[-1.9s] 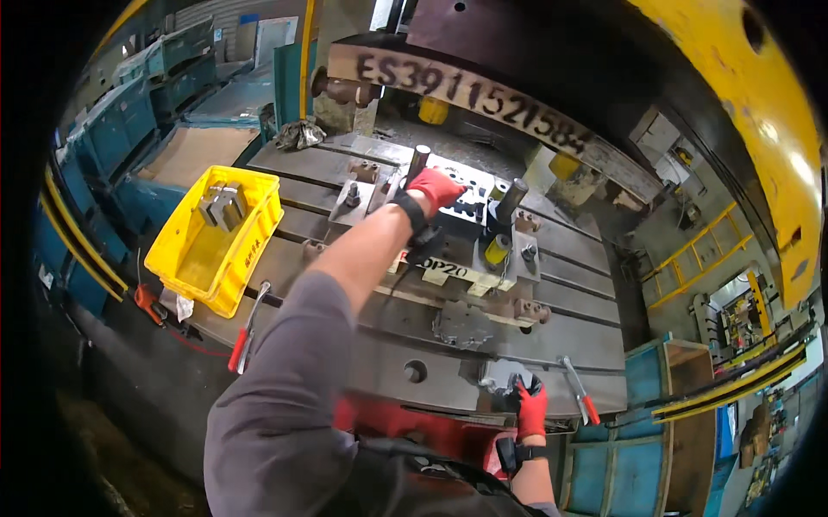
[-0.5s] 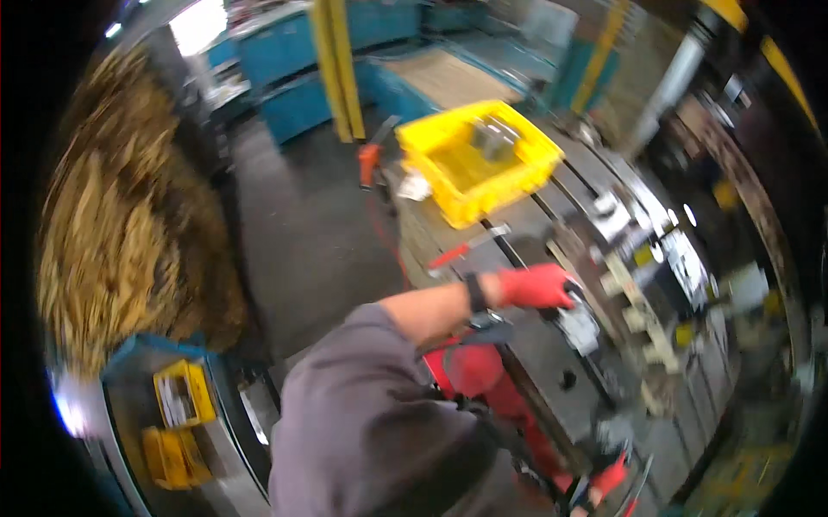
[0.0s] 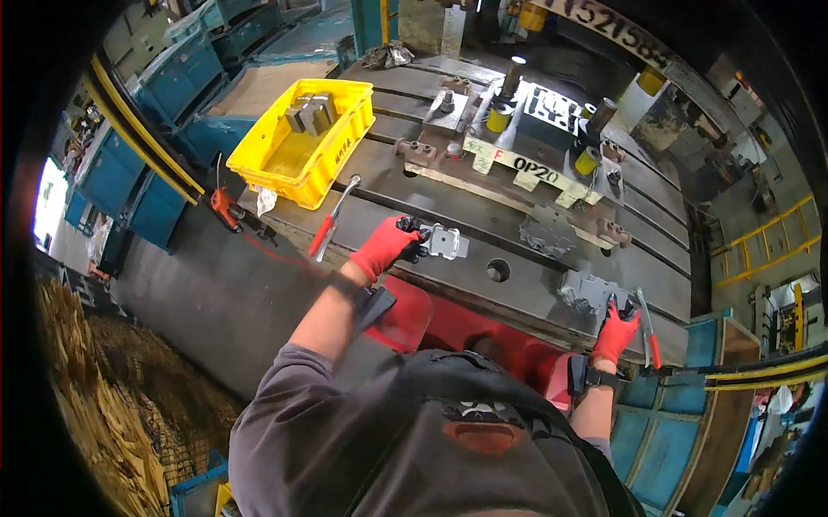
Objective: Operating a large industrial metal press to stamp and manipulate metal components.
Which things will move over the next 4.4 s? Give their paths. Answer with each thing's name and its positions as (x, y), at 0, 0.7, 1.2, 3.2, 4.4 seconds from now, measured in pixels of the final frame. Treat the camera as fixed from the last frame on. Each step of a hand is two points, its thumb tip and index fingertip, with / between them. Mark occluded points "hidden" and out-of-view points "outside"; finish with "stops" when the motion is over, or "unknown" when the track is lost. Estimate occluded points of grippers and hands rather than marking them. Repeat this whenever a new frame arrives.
notched steel plate: (599, 292) (597, 207) (554, 110) stops
left hand: (423, 236)/(424, 235) (420, 246)/(415, 216) (347, 293)/(349, 304) (428, 283)/(428, 278) (456, 142)/(466, 148)
right hand: (618, 303)/(633, 303) (621, 217)/(630, 205) (574, 109)/(585, 109) (547, 372)/(551, 376) (609, 315)/(614, 315)

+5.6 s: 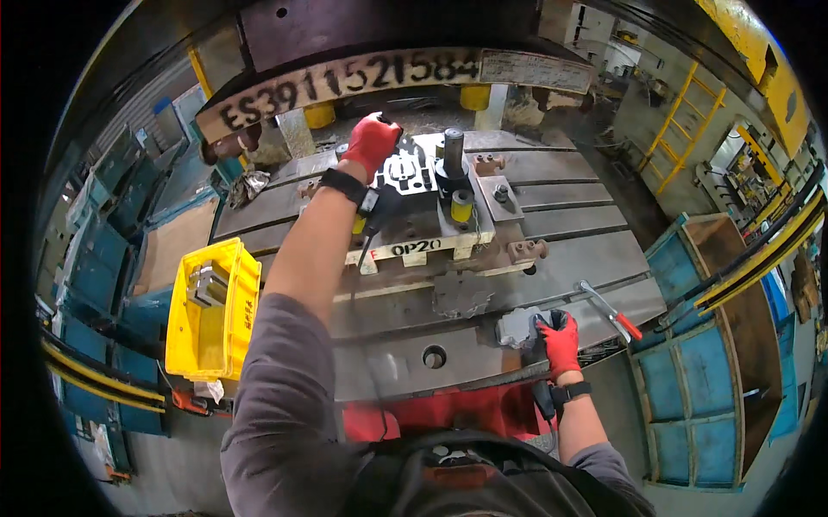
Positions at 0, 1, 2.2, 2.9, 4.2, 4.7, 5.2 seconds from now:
notched steel plate: (402, 146) (384, 368) (386, 361) stops
notched steel plate: (523, 326) (532, 313) (407, 168) stops
left hand: (396, 125)/(391, 131) (370, 378)/(354, 345) (332, 451)/(337, 455) (351, 449)/(351, 432) (362, 434)/(365, 425) (315, 428)/(319, 427) (374, 194)/(373, 195)
right hand: (539, 322)/(555, 312) (563, 306)/(568, 294) (428, 158)/(437, 147) (549, 294)/(560, 274) (544, 411)/(550, 388) (592, 373)/(604, 373) (542, 327)/(555, 321)

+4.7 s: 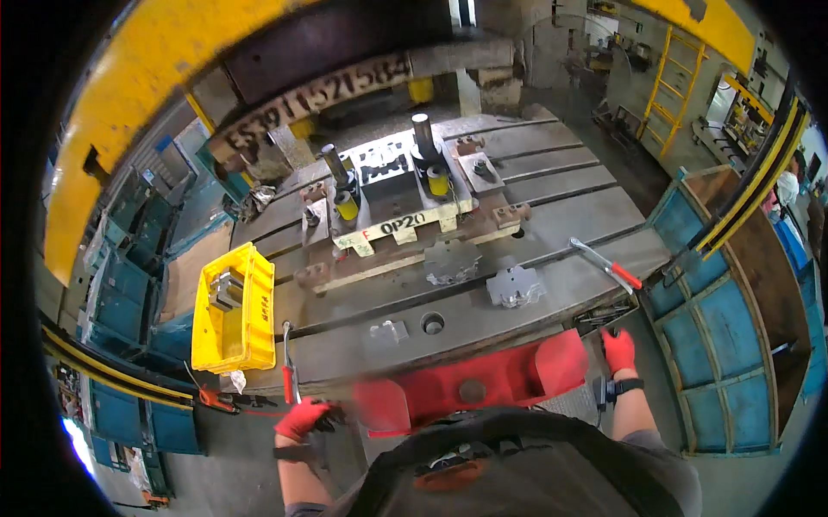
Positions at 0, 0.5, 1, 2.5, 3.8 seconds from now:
notched steel plate: (383, 159) (383, 159) (392, 159) (390, 333) (387, 332)
notched steel plate: (515, 286) (517, 285) (523, 287) (524, 254) (370, 159)
left hand: (330, 405)/(335, 405) (356, 182)/(357, 184) (375, 158)/(370, 160) (384, 349)/(367, 316) (359, 428)/(363, 436)
right hand: (601, 331)/(615, 330) (537, 286)/(550, 280) (542, 289)/(549, 286) (557, 251)/(561, 243) (394, 155)/(395, 134)

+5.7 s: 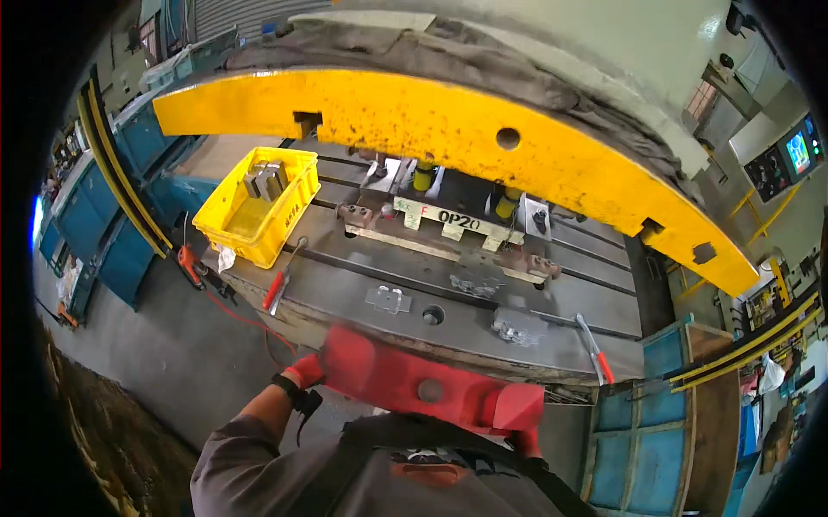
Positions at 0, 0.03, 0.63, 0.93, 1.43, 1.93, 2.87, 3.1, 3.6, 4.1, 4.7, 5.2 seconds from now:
notched steel plate: hidden hidden (475, 155) (475, 155) (468, 163) (476, 138) (392, 299) stops
notched steel plate: (519, 326) (519, 326) (519, 326) (519, 326) (518, 327) (519, 322) (533, 324) (540, 323) (511, 209) (476, 160) stops
left hand: (332, 376)/(330, 369) (331, 375)/(330, 368) (309, 312)/(310, 315) (410, 207)/(415, 210) (458, 160)/(453, 157) (466, 124)/(471, 126) (377, 298)/(374, 278) (377, 301)/(373, 276) (297, 323)/(302, 327) (301, 411)/(305, 405) (320, 368)/(319, 377) (316, 378)/(315, 372)
right hand: (512, 420)/(513, 414) (511, 419)/(513, 414) (570, 384)/(572, 385) (542, 333)/(551, 332) (523, 331)/(537, 338) (523, 328)/(544, 333) (560, 334)/(561, 335) (566, 329)/(564, 328) (542, 219)/(542, 210) (495, 161)/(510, 163) (460, 179)/(477, 164) (463, 180)/(482, 164)

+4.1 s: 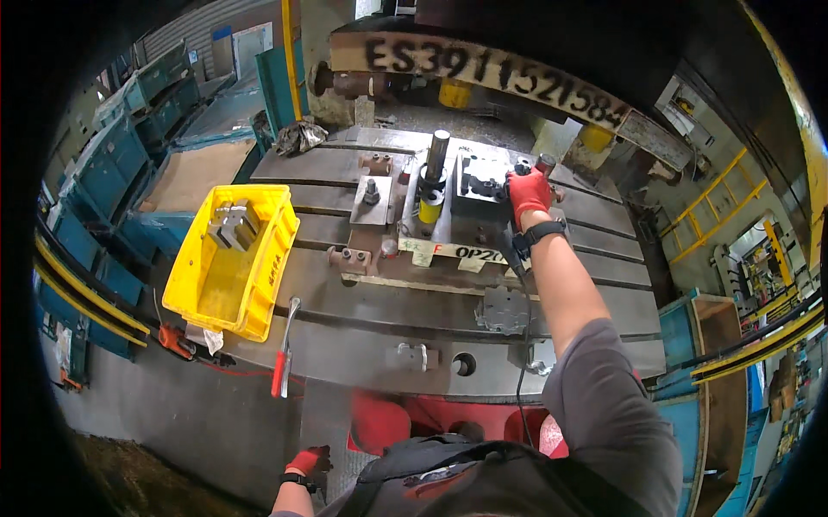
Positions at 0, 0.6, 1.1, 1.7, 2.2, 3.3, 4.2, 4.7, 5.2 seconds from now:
left hand: (328, 459)/(330, 450) (340, 416)/(340, 423) (338, 428)/(335, 421) (338, 431)/(339, 419) (359, 433)/(359, 428) (367, 436)/(371, 421) (465, 213)/(460, 216) (472, 172)/(462, 168) (489, 151)/(478, 153)
right hand: (511, 171)/(526, 171) (475, 202)/(491, 178) (477, 201)/(496, 177) (532, 255)/(544, 232) (559, 431)/(557, 431) (533, 434)/(545, 420) (558, 361)/(574, 355) stops

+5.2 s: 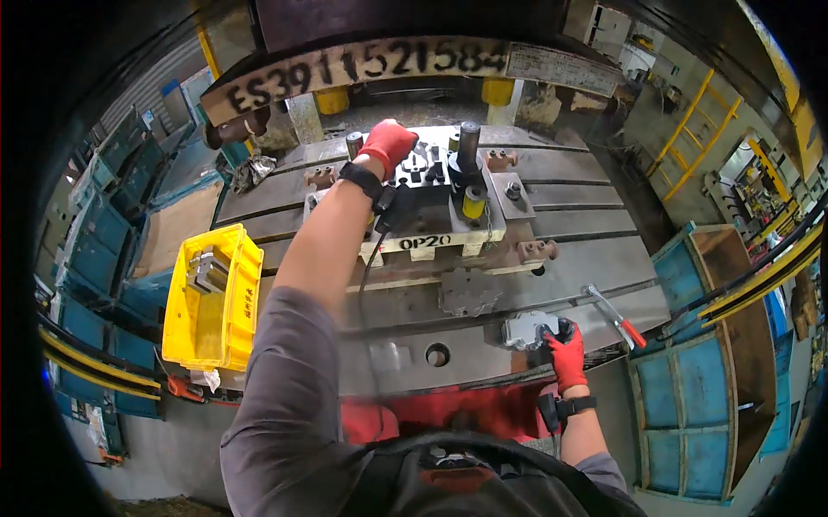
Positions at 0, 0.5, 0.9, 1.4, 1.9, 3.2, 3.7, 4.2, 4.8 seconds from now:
notched steel plate: (420, 156) (406, 206) (380, 351) (383, 358) stops
notched steel plate: (532, 328) (531, 323) (545, 321) (539, 307) (429, 155) (413, 157) stops
left hand: (408, 135)/(400, 140) (366, 194)/(377, 187) (357, 353)/(357, 340) (361, 362)/(355, 337) (237, 393)/(234, 384) (307, 430)/(311, 430) (329, 425)/(333, 429) (349, 442)/(349, 438) (369, 441)/(368, 430)
right hand: (545, 333)/(559, 321) (556, 321)/(552, 320) (565, 322)/(579, 309) (566, 311)/(569, 297) (457, 148)/(461, 140) (426, 154)/(443, 144) (404, 198)/(411, 167) (547, 302)/(564, 277) (554, 399)/(554, 396)

